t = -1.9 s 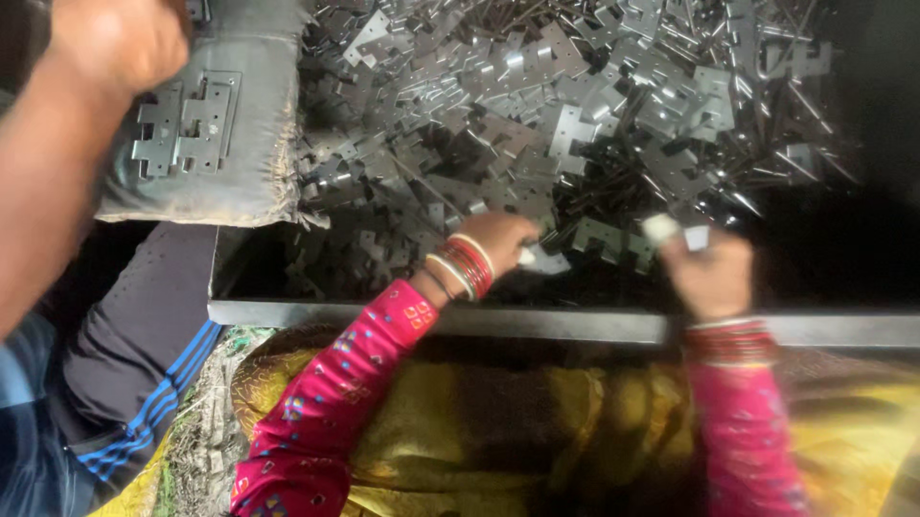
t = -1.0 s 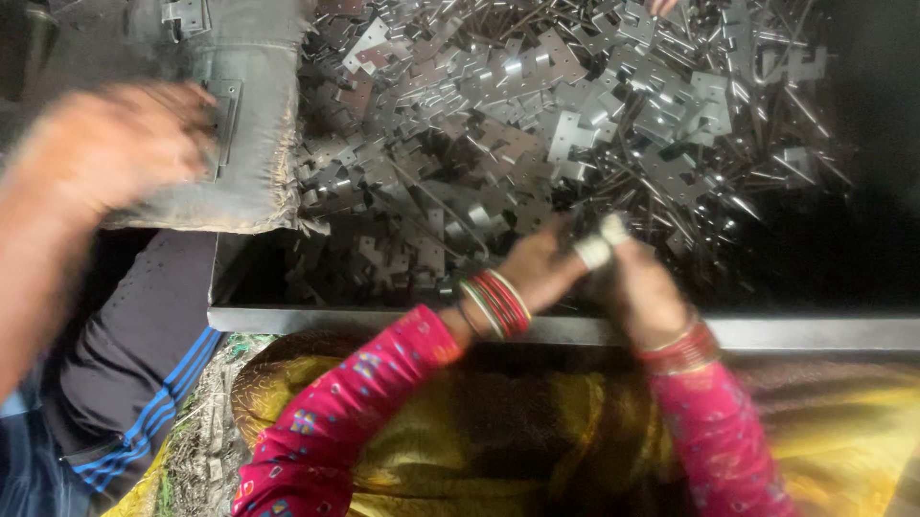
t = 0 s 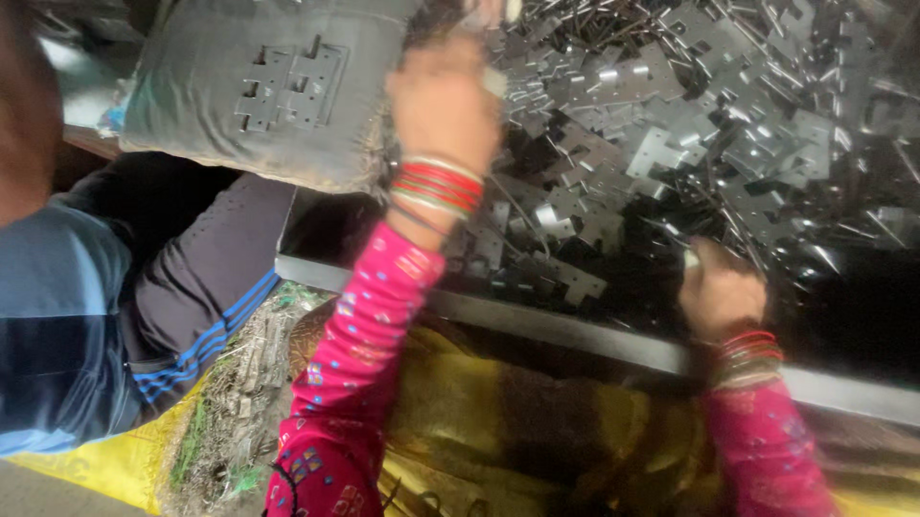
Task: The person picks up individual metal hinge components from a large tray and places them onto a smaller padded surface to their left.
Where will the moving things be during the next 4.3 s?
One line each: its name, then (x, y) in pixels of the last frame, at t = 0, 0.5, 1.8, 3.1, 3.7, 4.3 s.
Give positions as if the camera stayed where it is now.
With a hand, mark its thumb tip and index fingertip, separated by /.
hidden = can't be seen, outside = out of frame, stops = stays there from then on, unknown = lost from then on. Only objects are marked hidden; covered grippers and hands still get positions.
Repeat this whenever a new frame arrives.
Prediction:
notched steel hinge leaf: (704, 256) (806, 273) (643, 226) (291, 73) hidden hidden
notched steel hinge leaf: (592, 227) (589, 221) (636, 221) (285, 73) hidden hidden
notched steel hinge leaf: hidden hidden hidden (866, 259) (654, 231) (653, 231)
left hand: (490, 93)/(468, 68) (577, 264)/(572, 263) (622, 226)/(624, 202) (568, 207)/(556, 197) (545, 197)/(544, 193) (569, 227)/(575, 212)
right hand: (693, 268)/(695, 248) (851, 245)/(810, 240) (743, 233)/(768, 213) outside/(866, 222) (677, 246)/(674, 239) (667, 258)/(674, 240)

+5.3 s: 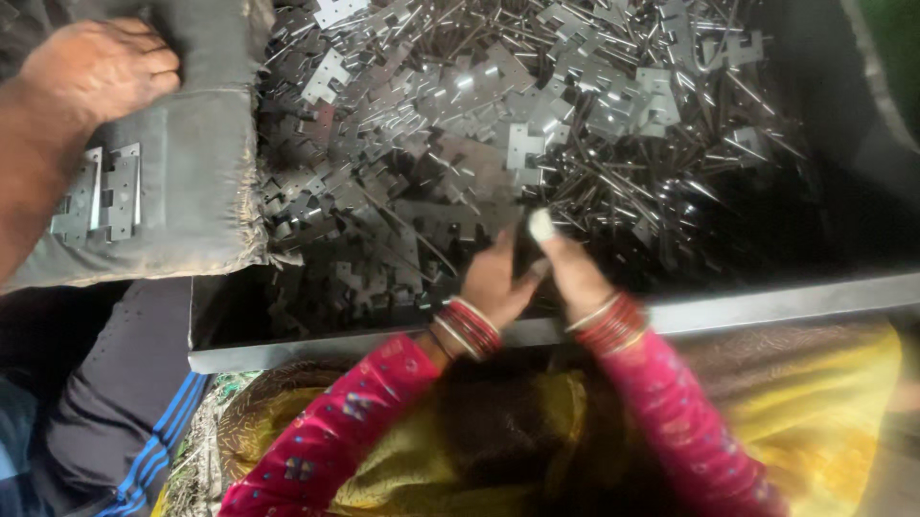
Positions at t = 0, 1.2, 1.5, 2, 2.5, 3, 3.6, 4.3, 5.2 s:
notched steel hinge leaf: (532, 244) (179, 173) (179, 173) (179, 173) (179, 173) (179, 173) hidden hidden hidden
notched steel hinge leaf: (520, 244) (169, 176) (169, 176) (169, 176) (169, 176) (169, 176) hidden hidden hidden
notched steel hinge leaf: hidden (658, 220) (729, 232) (619, 243) (732, 225) (541, 237) (288, 142) (258, 141) (168, 169)
notched steel hinge leaf: hidden hidden hidden (483, 195) (466, 174) (526, 239) (279, 144) (249, 144) (159, 170)
notched steel hinge leaf: hidden hidden hidden hidden hidden hidden hidden (629, 248) (575, 250)
left hand: (534, 262)/(529, 236) (443, 207)/(426, 199) (487, 232)/(492, 214) (497, 218)/(491, 207) (448, 167)/(448, 151) (522, 271)/(526, 231) (325, 177)/(310, 133) (292, 153)/(284, 121) (490, 240)/(498, 221)
right hand: (548, 225)/(534, 220) (679, 219)/(687, 210) (744, 210)/(731, 202) (594, 270)/(626, 240) (756, 191)/(737, 200) (538, 246)/(534, 231) (675, 258)/(700, 254) (613, 255)/(621, 242) (592, 252)/(605, 231)

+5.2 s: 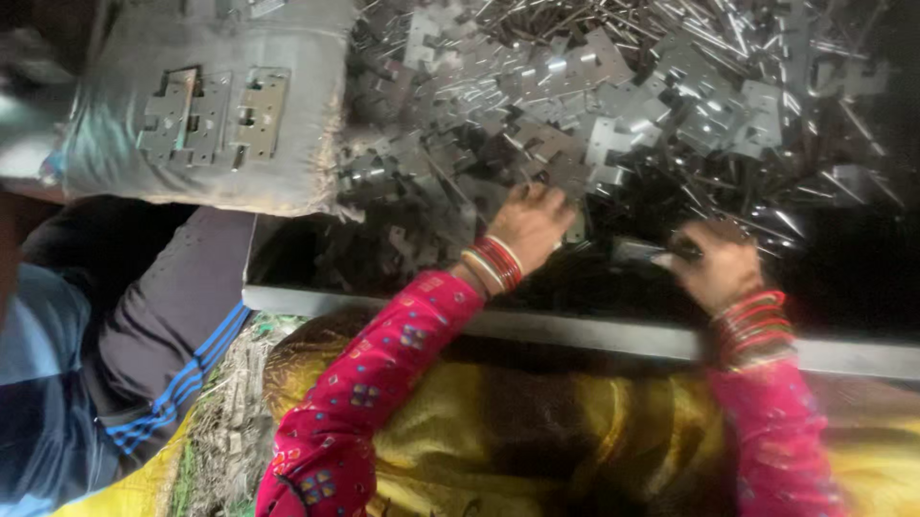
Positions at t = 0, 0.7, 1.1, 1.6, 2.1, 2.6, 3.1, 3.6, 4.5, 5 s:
notched steel hinge leaf: (643, 253) (664, 209) (792, 207) (610, 213) (559, 160) (256, 88) (262, 108) stops
notched steel hinge leaf: (569, 225) (583, 228) (553, 132) (594, 213) (552, 159) (250, 87) (250, 107) stops
notched steel hinge leaf: hidden hidden hidden hidden (734, 223) (607, 245) (585, 254) (573, 258) (607, 242) (528, 143)
notched steel hinge leaf: hidden hidden hidden hidden hidden hidden (519, 220) (555, 174) (593, 241) (520, 143)
left hand: (556, 228)/(567, 210) (576, 223)/(572, 202) (529, 165)/(529, 120) (580, 242)/(574, 214) (536, 210)/(545, 157) (236, 102)/(227, 69) (531, 269)/(535, 257) (519, 178)/(528, 136) (611, 271)/(593, 223) (528, 185)/(543, 137)
right hand: (658, 258)/(676, 238) (655, 218)/(673, 206) (783, 191)/(770, 189) (621, 236)/(619, 210) (743, 222)/(734, 201) (612, 252)/(620, 239) (604, 270)/(592, 243) (611, 267)/(594, 241) (618, 219)/(604, 212) (706, 274)/(743, 264)

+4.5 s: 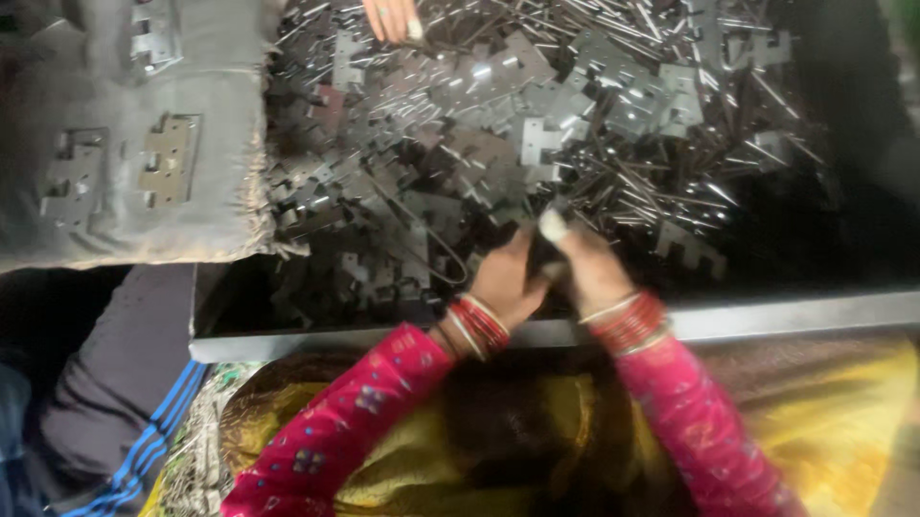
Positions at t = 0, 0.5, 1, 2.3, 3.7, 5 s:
notched steel hinge leaf: (549, 244) (449, 160) (147, 159) (132, 169) hidden hidden
notched steel hinge leaf: (536, 244) (442, 162) (140, 160) (125, 171) hidden hidden
notched steel hinge leaf: hidden hidden hidden (504, 209) (203, 106) (167, 169)
notched steel hinge leaf: hidden hidden hidden (546, 250) (209, 105) (178, 167)
left hand: (561, 270)/(537, 226) (463, 199)/(469, 152) (136, 170)/(125, 142) (504, 217)/(493, 200) (213, 147)/(203, 137) (503, 215)/(497, 194)
right hand: (558, 220)/(546, 214) (659, 258)/(691, 243) (635, 260)/(670, 227) (560, 265)/(562, 247) (616, 158)/(634, 141) (542, 260)/(533, 237)

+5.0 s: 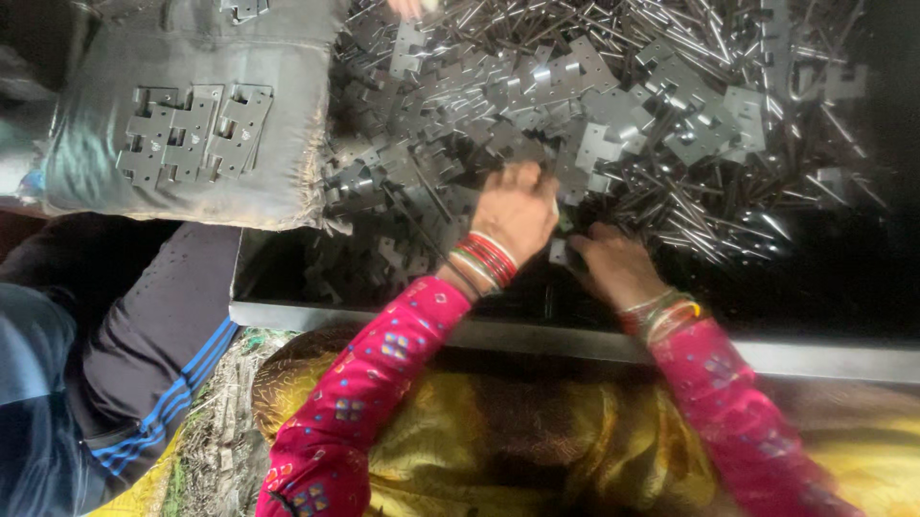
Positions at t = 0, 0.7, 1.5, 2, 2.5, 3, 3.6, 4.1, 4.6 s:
notched steel hinge leaf: (529, 158) (546, 159) (567, 221) (565, 198) (560, 213) (582, 242) (581, 228) (581, 232) (594, 216)
notched steel hinge leaf: (563, 253) (691, 233) (601, 291) (587, 272) (628, 260) (696, 250) (709, 223) (594, 235) (599, 219)
left hand: (549, 215)/(545, 193) (522, 186)/(522, 146) (554, 225)/(563, 205) (547, 214)/(550, 192) (555, 219)/(551, 203) (585, 250)/(568, 223) (574, 238)/(578, 224) (587, 269)/(579, 230) (567, 240)/(574, 211)
right hand: (580, 265)/(573, 241) (682, 211)/(673, 197) (589, 239)/(587, 227) (584, 288)/(608, 248) (622, 246)/(615, 224) (730, 207)/(704, 212) (678, 226)/(683, 213) (593, 252)/(584, 224) (698, 169)/(700, 140)

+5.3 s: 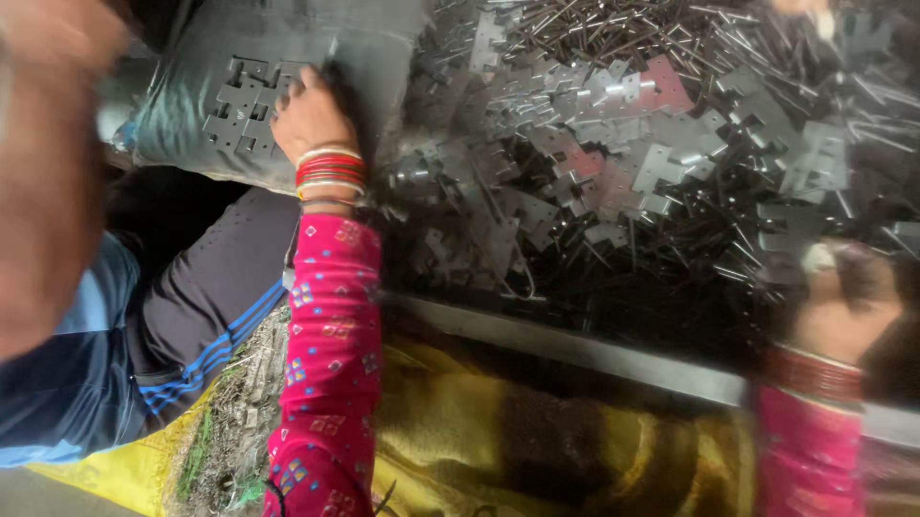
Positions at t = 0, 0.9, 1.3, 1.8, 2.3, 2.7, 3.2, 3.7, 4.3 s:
notched steel hinge leaf: hidden (605, 189) (617, 224) (583, 170) (634, 242) (353, 49) (274, 109) hidden hidden
notched steel hinge leaf: hidden (677, 228) (652, 216) (697, 211) (646, 247) (360, 50) (284, 111) hidden hidden
notched steel hinge leaf: hidden hidden hidden (827, 157) (827, 157) (827, 157) (823, 147) (703, 245) (680, 271)
notched steel hinge leaf: hidden hidden hidden hidden hidden hidden hidden (806, 222) outside
left hand: (330, 102)/(305, 71) (599, 229)/(608, 209) (604, 246)/(592, 222) (561, 170)/(564, 141) (630, 267)/(635, 221) (356, 81)/(340, 82) (450, 112)/(436, 85) (569, 215)/(572, 202) (551, 202)/(568, 171)
right hand: (813, 260)/(817, 258) (660, 235)/(678, 226) (632, 230)/(649, 216) (681, 213)/(688, 197) (658, 230)/(638, 217) (833, 165)/(851, 159) (814, 154)/(842, 176) (765, 226)/(784, 214) outside

